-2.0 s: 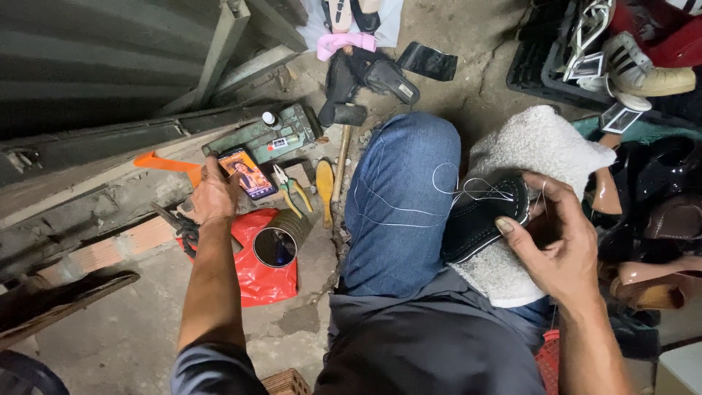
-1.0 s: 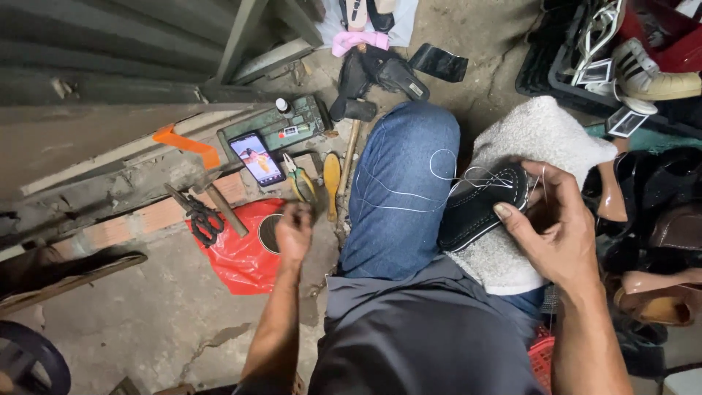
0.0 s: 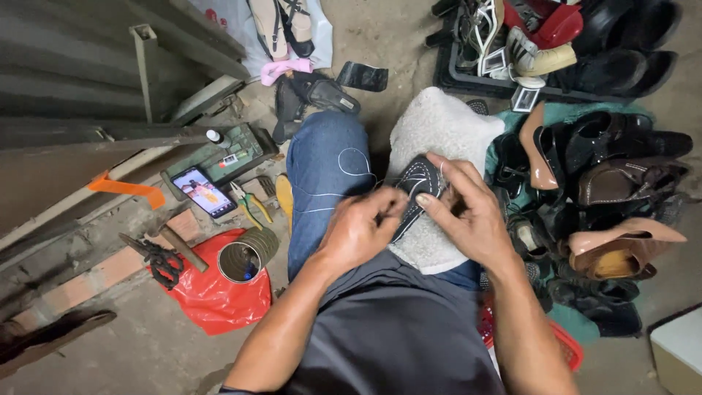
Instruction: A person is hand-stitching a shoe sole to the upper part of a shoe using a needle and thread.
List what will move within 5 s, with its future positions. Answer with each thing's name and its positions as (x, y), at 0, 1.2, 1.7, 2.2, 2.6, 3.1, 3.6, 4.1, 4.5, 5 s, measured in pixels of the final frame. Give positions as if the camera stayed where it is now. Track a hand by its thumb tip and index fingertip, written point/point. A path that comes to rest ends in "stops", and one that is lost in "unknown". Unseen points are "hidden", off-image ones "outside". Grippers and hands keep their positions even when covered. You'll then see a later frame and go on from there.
black sandal with white stitching: (412, 195) (400, 192) (401, 196) (398, 196) (388, 196) (386, 195) (393, 189) (394, 190) (402, 187) (407, 191)
stitching awl: hidden (394, 227) (393, 190) (312, 237) (331, 229) (353, 220) (373, 212) (379, 218) (392, 216) (397, 194)
white thread: (362, 176) (358, 182) (352, 173) (366, 196) (333, 219) (357, 196) (397, 177) (434, 183) (316, 222) (313, 220)
left hand: (396, 215)/(403, 208) (407, 234)/(400, 234) (394, 186)/(395, 169) (330, 250)/(324, 253) (209, 315)/(206, 331) (313, 196)/(316, 179) (378, 208)/(385, 183) (384, 202)/(395, 186) (389, 201)/(405, 183) (384, 206)/(401, 187)
right hand: (421, 199)/(429, 155) (425, 201)/(427, 157) (419, 198)/(419, 152) (418, 197)/(421, 151) (405, 198)/(413, 154) (483, 171)/(492, 195) (425, 183)/(423, 187) (495, 163)/(481, 175) (405, 206)/(429, 213) (413, 198)/(432, 208)

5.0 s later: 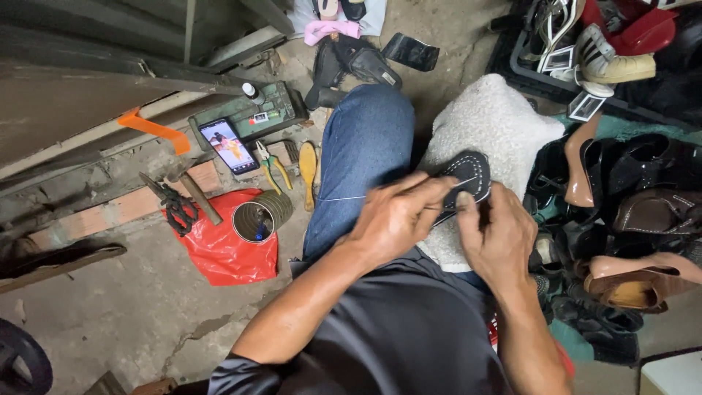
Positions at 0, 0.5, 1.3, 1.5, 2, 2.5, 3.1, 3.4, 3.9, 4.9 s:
black sandal with white stitching: (458, 187) (467, 206) (482, 199) (481, 200) (478, 204) (471, 211) (471, 214) (456, 232) (427, 225) (410, 192)
stitching awl: (450, 188) (435, 186) (498, 188) (500, 188) (498, 187) (491, 193) (490, 194) hidden hidden hidden
white thread: (349, 197) (415, 174) (415, 174) (415, 174) (415, 174) (415, 174) (415, 174) (415, 174) (415, 174) (447, 178)
left hand: (432, 197)/(456, 181) (415, 213)/(431, 181) (467, 206)/(491, 197) (467, 208)/(493, 198) (458, 201)/(491, 195) (446, 206)/(481, 198) (449, 209)/(481, 204) (468, 219)/(467, 221) (424, 214)/(421, 208) (394, 164)/(401, 156)
right hand: (462, 195)/(479, 208) (513, 199)/(505, 202) (487, 200)/(495, 211) (487, 198)/(497, 212) (483, 201)/(498, 214) (478, 209)/(495, 223) (475, 210)/(494, 224) (468, 220)/(494, 234) (434, 228)/(458, 234) (461, 189)/(461, 187)

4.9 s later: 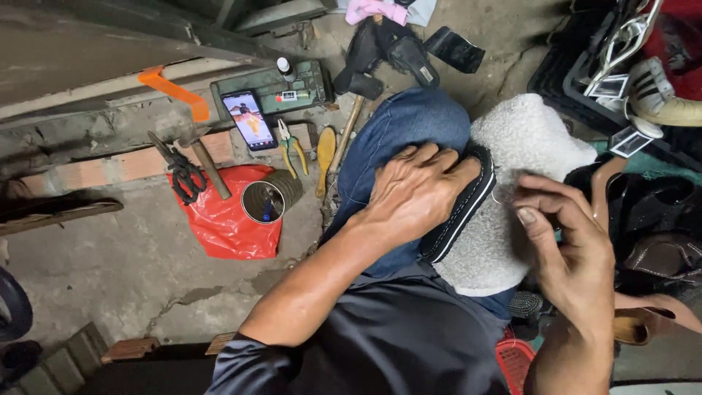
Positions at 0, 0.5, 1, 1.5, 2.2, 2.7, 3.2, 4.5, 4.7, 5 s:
black sandal with white stitching: (461, 208) (464, 204) (463, 202) (463, 201) (464, 203) (467, 204) (462, 199) (473, 204) (475, 199) (465, 204)
stitching awl: hidden hidden hidden hidden hidden (394, 169) (407, 176) (483, 184) (426, 192) (360, 201)
white thread: (496, 197) (497, 192) (512, 194) (516, 193) (504, 177) (452, 166) (478, 164) (507, 184) (495, 178) (411, 194)
left hand: (451, 177)/(460, 170) (452, 174)/(463, 164) (456, 174)/(463, 164) (455, 172)/(463, 161) (456, 174)/(463, 165) (447, 187)/(384, 172) (421, 181)/(412, 186) (469, 179)/(472, 182) (473, 215)/(477, 209) (321, 235)/(323, 237)
right hand: (519, 215)/(518, 213) (513, 208)/(509, 196) (522, 212)/(516, 203) (530, 225)/(521, 218) (503, 200)/(512, 146) (506, 198)/(502, 160) (539, 231)/(543, 237) (482, 204)/(498, 190) (483, 205)/(500, 193) (481, 205)/(503, 178)

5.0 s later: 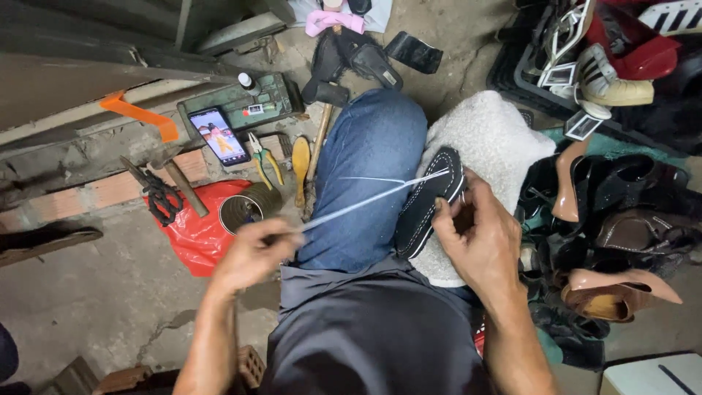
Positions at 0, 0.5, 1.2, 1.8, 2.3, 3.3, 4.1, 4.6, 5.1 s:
black sandal with white stitching: (428, 203) (421, 205) (436, 201) (445, 197) (447, 199) (444, 199) (429, 196) stops
stitching awl: (331, 208) (261, 224) (334, 220) (444, 213) (452, 190) (459, 174) hidden hidden hidden
white thread: (378, 196) (393, 185) (451, 173) (350, 201) (417, 176) (417, 176) (475, 162) (467, 179) (471, 170)
left hand: (294, 245)/(297, 246) (258, 233)/(253, 214) (425, 198)/(442, 181) (435, 197)/(458, 182) (420, 206)/(451, 196) (419, 188)/(454, 179) (413, 178)/(425, 157) (415, 176)/(431, 158) (427, 166)/(433, 160)
right hand: (440, 203)/(460, 175) (512, 191)/(508, 196) (522, 199)/(508, 232) (451, 201)/(475, 223) (466, 195)/(478, 214) (460, 193)/(474, 207) (519, 167)/(540, 154) (496, 208)/(486, 201) (472, 191)/(475, 152)

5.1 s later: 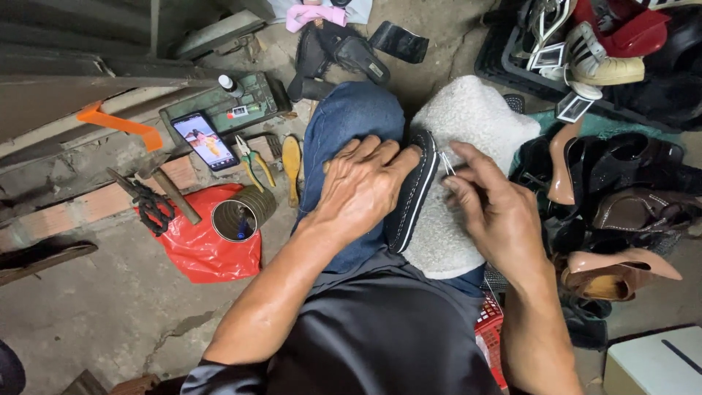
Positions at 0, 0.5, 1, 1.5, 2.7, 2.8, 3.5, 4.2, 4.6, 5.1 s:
black sandal with white stitching: (411, 194) (411, 192) (411, 192) (408, 193) (409, 193) (409, 193) (408, 191) (423, 194) (465, 221) (474, 239)
stitching awl: hidden (315, 172) (359, 174) (393, 212) (227, 217) (237, 216) (406, 206) (357, 179) (416, 199) (477, 216)
white thread: (446, 163) (392, 160) (404, 156) (411, 171) (380, 167) (373, 170) (437, 176) (412, 167) (428, 179) (428, 179)
left hand: (406, 162)/(412, 156) (344, 179)/(308, 180) (384, 168)/(370, 166) (401, 200)/(390, 214) (227, 224)/(217, 210) (251, 206)/(239, 188) (388, 191)/(408, 171) (357, 195)/(377, 175) (394, 222)/(418, 189) (440, 242)/(467, 219)
right hand: (452, 184)/(451, 145) (450, 194)/(449, 189) (473, 207)/(467, 212) (410, 190)/(433, 157) (491, 173)/(512, 164) (470, 174)/(494, 155) (482, 179)/(474, 197) (418, 187)/(443, 179) (479, 208)/(475, 200) (481, 230)/(481, 218)

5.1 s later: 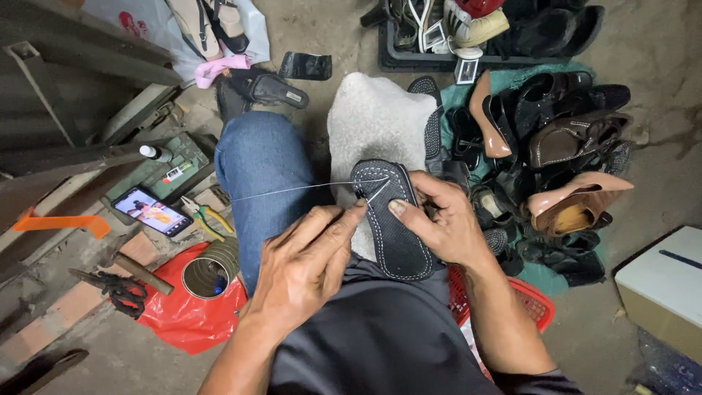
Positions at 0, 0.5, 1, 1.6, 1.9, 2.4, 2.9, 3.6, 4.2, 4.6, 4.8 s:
black sandal with white stitching: (393, 219) (385, 220) (359, 208) (332, 245) (328, 238) (326, 236) (327, 229) (341, 237) (347, 229) (350, 225) (350, 223)
stitching awl: (370, 199) (358, 197) (330, 178) hidden hidden hidden (301, 201) (278, 208) (311, 200) (314, 183) (331, 175)
white thread: (318, 185) (318, 185) hidden hidden hidden (325, 192) (331, 202) (305, 190) (318, 181) (322, 177) (340, 171)
left hand: (348, 234)/(359, 205) (334, 236)/(351, 201) (308, 198)/(330, 189) (296, 206)/(303, 199) (296, 211)/(303, 203) (298, 211)/(304, 205) (312, 212)/(295, 207) (287, 211)/(273, 224) (316, 205)/(317, 190) (315, 185)/(308, 197) (325, 177)/(326, 173)
right hand: (397, 209)/(394, 198) (386, 211)/(381, 193) (338, 198)/(356, 197) (392, 171)/(400, 150) (342, 210)/(343, 205) (340, 199)/(331, 186) (347, 210)/(320, 180) (369, 238)/(359, 234) (336, 213)/(344, 169) (338, 203)/(353, 185) (338, 201)/(354, 182)

